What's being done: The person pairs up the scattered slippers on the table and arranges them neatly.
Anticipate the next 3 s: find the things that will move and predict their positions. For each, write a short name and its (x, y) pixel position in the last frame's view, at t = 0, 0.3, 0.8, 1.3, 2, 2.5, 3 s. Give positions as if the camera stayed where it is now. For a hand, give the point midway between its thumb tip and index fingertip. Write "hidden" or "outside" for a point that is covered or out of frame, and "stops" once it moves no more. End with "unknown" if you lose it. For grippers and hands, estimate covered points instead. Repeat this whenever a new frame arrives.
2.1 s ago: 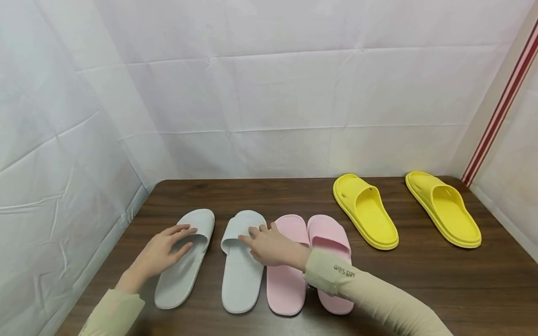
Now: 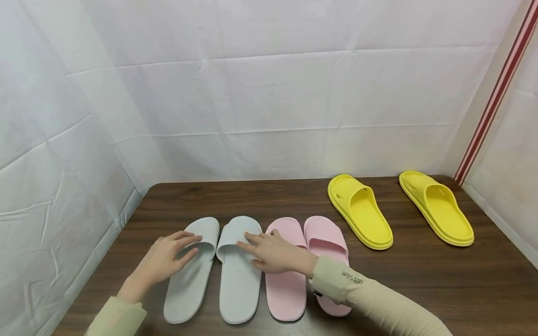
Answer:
left hand: (199, 240) (200, 239) (208, 233) (230, 228) (266, 220) (289, 216) (309, 207)
right hand: (241, 249) (245, 249) (261, 246) (281, 240) (310, 235) (336, 226) (355, 217)

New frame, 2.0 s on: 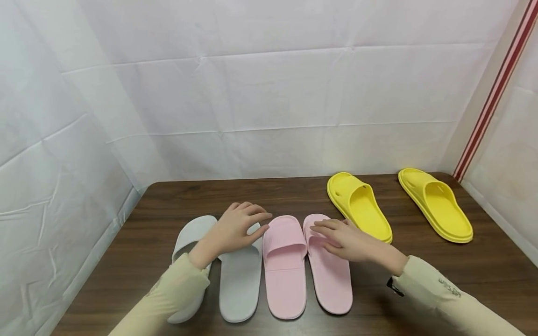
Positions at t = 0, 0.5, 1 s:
left hand: (265, 219) (289, 214) (308, 205)
right hand: (310, 234) (336, 224) (355, 215)

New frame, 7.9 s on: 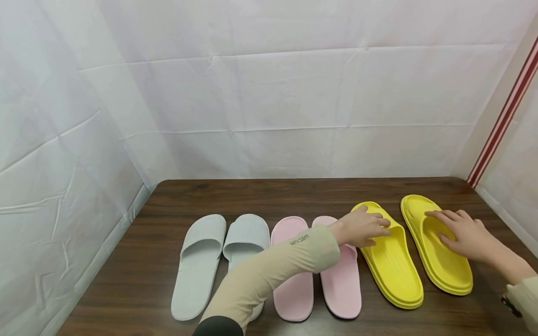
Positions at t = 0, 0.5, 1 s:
yellow slipper: (436, 245) (435, 251) (431, 258)
right hand: (419, 222) (417, 228) (414, 233)

